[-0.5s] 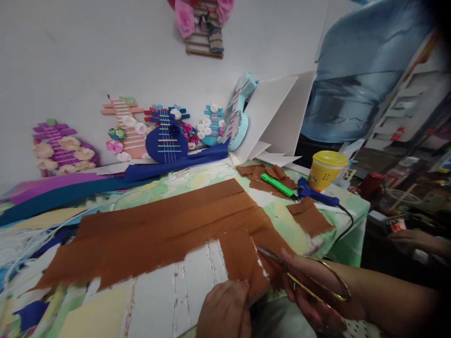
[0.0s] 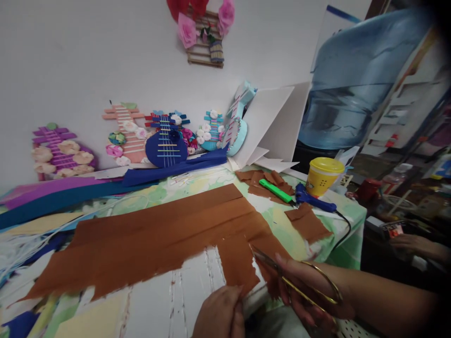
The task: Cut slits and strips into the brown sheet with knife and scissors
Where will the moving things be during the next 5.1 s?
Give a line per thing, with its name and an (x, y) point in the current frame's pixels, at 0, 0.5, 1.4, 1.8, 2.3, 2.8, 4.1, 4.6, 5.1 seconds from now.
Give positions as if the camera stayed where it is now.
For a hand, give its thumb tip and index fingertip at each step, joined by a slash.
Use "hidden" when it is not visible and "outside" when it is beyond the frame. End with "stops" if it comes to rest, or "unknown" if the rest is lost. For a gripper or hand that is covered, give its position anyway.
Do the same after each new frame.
gold-handled scissors: (283, 270) (286, 275) (280, 266) (281, 262) (281, 258) (276, 255) (257, 227) (253, 228) (248, 229)
right hand: (275, 251)/(283, 303) (291, 306)/(293, 284) (284, 291)/(295, 280) unknown

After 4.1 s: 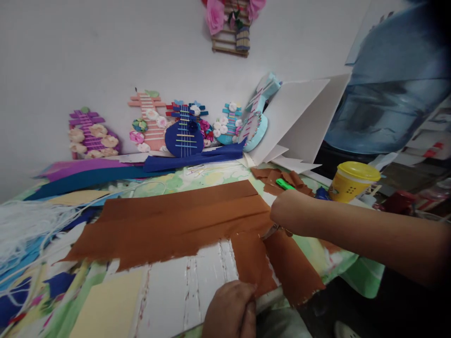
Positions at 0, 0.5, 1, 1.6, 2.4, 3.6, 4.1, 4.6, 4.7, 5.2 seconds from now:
gold-handled scissors: (276, 228) (271, 228) (267, 229) (271, 219) (287, 228) (285, 209) (281, 223) (274, 222) stops
small brown cut-out piece: (252, 264) (253, 264) (252, 266) (251, 268) (251, 218) hidden (234, 205) stops
left hand: (247, 301)/(258, 293) (246, 304)/(258, 293) (245, 305)/(257, 298) (246, 309)/(258, 298) (236, 201)/(240, 203) unknown

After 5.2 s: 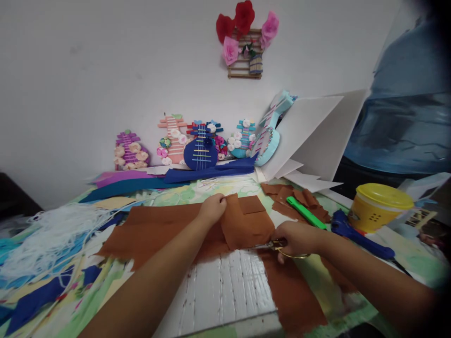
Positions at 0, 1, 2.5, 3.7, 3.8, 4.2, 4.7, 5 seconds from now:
gold-handled scissors: (276, 245) (271, 250) (294, 246) (262, 245) (265, 245) (277, 245) (261, 246) (264, 247)
small brown cut-out piece: (240, 223) (238, 225) (249, 290) stops
left hand: (228, 201)/(226, 199) (227, 202)/(225, 201) (252, 330)/(256, 329) outside/(253, 336) outside/(252, 336) outside/(249, 336) outside/(252, 335) outside/(250, 333)
right hand: (279, 258)/(280, 254) (277, 271)/(274, 256) (290, 251)/(303, 260) (255, 244)/(272, 262) unknown

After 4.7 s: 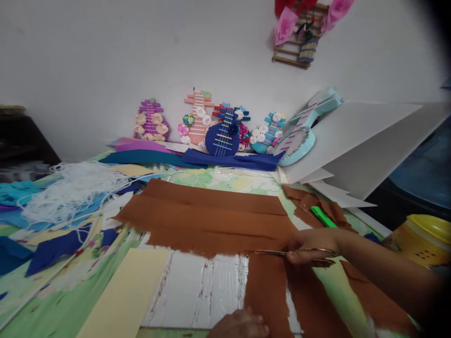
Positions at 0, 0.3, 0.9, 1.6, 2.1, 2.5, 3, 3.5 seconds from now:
gold-handled scissors: (292, 254) (294, 255) (296, 259) (287, 256) (283, 255) (287, 258) (290, 263) (312, 266)
right hand: (289, 259)/(301, 271) (291, 270)/(297, 273) (291, 267)/(299, 275) (284, 260)/(294, 274) (277, 270)/(290, 270) (278, 269)/(291, 275) (280, 272)/(286, 283) (303, 283)/(305, 280)

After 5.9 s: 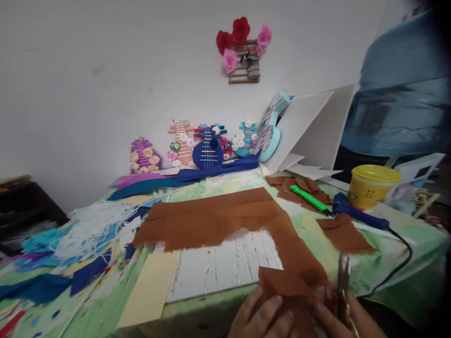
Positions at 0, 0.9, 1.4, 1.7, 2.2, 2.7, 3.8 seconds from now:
gold-handled scissors: hidden hidden (340, 185) (329, 176) (296, 205) (259, 209) (199, 225)
small brown cut-out piece: (290, 291) (331, 228) (347, 204) stops
left hand: (297, 335)/(301, 332) (232, 337)/(235, 335) unknown

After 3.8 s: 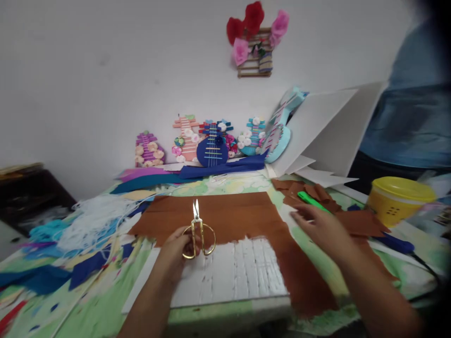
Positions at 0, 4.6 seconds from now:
gold-handled scissors: (198, 232) (204, 241)
green utility knife: (312, 202) (279, 210)
left hand: (195, 237)/(198, 232) (168, 221)/(169, 203)
right hand: (293, 217)/(292, 220) (277, 213)/(271, 208)

